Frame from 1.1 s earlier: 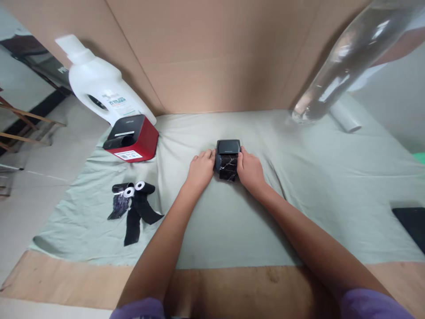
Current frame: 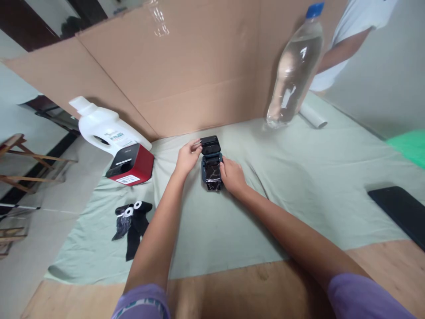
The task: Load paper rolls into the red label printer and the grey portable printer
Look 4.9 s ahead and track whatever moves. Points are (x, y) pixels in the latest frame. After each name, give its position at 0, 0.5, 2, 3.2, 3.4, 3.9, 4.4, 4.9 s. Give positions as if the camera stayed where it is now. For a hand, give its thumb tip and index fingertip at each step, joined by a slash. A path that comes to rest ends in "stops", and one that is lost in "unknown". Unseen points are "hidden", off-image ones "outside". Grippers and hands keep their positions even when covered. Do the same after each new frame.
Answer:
grey portable printer: (212, 167) (212, 168) (212, 167) (197, 172) (197, 172) (197, 172) (202, 169) (207, 172)
black paper roll with creased tail: (212, 170) (213, 170) (102, 222) stops
black paper roll with smooth tail: (133, 215) (133, 215) (133, 215) (194, 170) (191, 171) (207, 166) (210, 173) (210, 180)
left hand: (201, 148)/(201, 140) (210, 162)/(214, 160) (127, 206)/(134, 197) (206, 169)/(200, 156) (199, 165)/(197, 158) (213, 180)/(201, 162) (216, 183)/(206, 164) (213, 190)/(219, 181)
right hand: (221, 163)/(220, 160) (222, 163)/(220, 160) (220, 163)/(218, 160) (203, 168)/(202, 163) (200, 168)/(196, 165) (215, 156)/(209, 154) (212, 144)/(212, 137) (214, 159)/(213, 151)

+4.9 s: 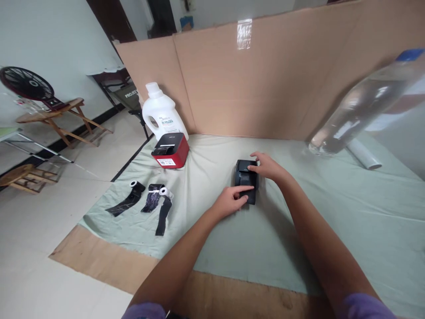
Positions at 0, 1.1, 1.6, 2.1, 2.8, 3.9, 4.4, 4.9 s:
grey portable printer: (246, 178) (339, 174) (338, 172) (347, 177) stops
red label printer: (171, 151) (171, 151) (171, 151) (171, 150) (259, 177) (260, 182) stops
black paper roll with smooth tail: (247, 186) (348, 186) (353, 187) (359, 187) stops
black paper roll with glossy tail: hidden hidden hidden hidden hidden (260, 185) (260, 178) (192, 162)
left hand: (247, 197)/(253, 190) (345, 166)/(329, 158) (251, 151)/(250, 154) (159, 149)/(161, 146) (244, 177)/(245, 168) (245, 180)/(244, 163) (259, 179)/(264, 177) (189, 150)/(183, 145)
right hand: (250, 167)/(249, 160) (357, 167)/(348, 162) (338, 159)/(331, 157) (168, 164)/(181, 140) (256, 198)/(271, 170) (261, 203)/(274, 175) stops

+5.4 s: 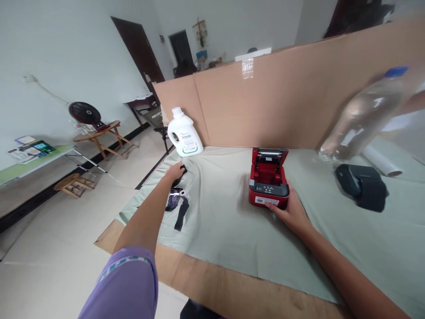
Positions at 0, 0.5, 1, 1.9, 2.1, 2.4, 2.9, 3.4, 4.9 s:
black paper roll with narrow tail: (183, 200) (185, 198) (247, 171) (267, 180) (266, 180) (268, 182) (270, 185) (268, 181) (268, 181)
left hand: (185, 169)/(183, 163) (187, 195)/(187, 194) (250, 175)/(251, 156) (263, 190)/(255, 167) (266, 199)/(259, 172) (264, 199)/(264, 180) (259, 195)/(266, 191) (255, 176)/(253, 169) (263, 181)/(266, 184)
right hand: (266, 201)/(279, 176) (266, 201)/(278, 178) (246, 165)/(241, 164) (269, 169)/(263, 165) (271, 172)/(262, 169) (268, 175)/(262, 173) (287, 153)/(282, 153) (282, 178)/(282, 163) (284, 180)/(281, 170)

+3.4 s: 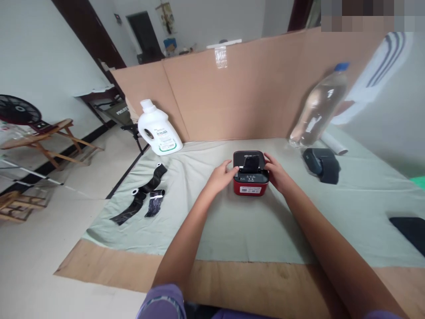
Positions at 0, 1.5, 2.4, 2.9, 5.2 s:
red label printer: (250, 174) (249, 173) (250, 173) (251, 173) (166, 158)
black paper roll with narrow tail: (250, 165) (250, 165) (250, 165) (250, 165) (160, 155)
black paper roll with glossy tail: (159, 173) (159, 173) (159, 168) (134, 193) hidden
left hand: (237, 167)/(235, 161) (245, 171)/(248, 173) (160, 170)/(160, 163) (137, 188)/(131, 186) (154, 156)/(157, 154)
right hand: (262, 166)/(260, 152) (263, 168)/(260, 159) (264, 167)/(260, 160) (264, 167)/(260, 160) (186, 171)/(185, 159)

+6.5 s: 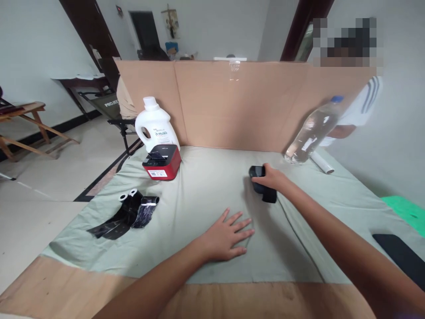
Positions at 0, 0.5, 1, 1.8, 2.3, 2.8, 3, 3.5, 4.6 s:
grey portable printer: (262, 181) (238, 185) (240, 184) (239, 184) (239, 185) (238, 180) (239, 179) (241, 184) (240, 181)
black paper roll with smooth tail: (269, 193) (241, 196) (245, 185) (245, 185) (245, 185) (245, 185) (245, 185) (243, 189) (160, 208)
left hand: (249, 254)/(256, 232) (257, 300)/(274, 294) (226, 182)/(230, 179) (222, 190)/(228, 180) (223, 188)/(228, 179) (229, 174)/(232, 166) (231, 170)/(233, 161) (238, 178)/(240, 174) (169, 200)/(160, 201)
right hand: (254, 178)/(263, 170) (231, 178)/(244, 169) (253, 180)/(246, 175) (249, 182)/(245, 178) (239, 188)/(249, 174) (232, 192)/(250, 170) (233, 192)/(250, 171) (247, 183)/(254, 172) (254, 181)/(259, 173)

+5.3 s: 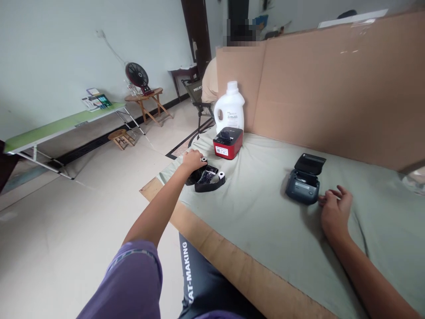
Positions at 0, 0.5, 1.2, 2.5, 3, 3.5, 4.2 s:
grey portable printer: (304, 184) (304, 184) (304, 184) (300, 190) (299, 187) outside outside
black paper roll with glossy tail: (201, 164) (287, 178) (307, 185) (302, 195) (299, 194) outside outside
left hand: (206, 164)/(203, 161) (287, 172)/(282, 167) (312, 201)/(301, 187) (301, 206)/(307, 210) (297, 174)/(288, 172) outside/(405, 195) outside/(421, 212)
right hand: (323, 193)/(335, 186) (307, 175)/(298, 168) (308, 177)/(301, 171) (310, 181)/(306, 172) (317, 183)/(306, 187) outside outside

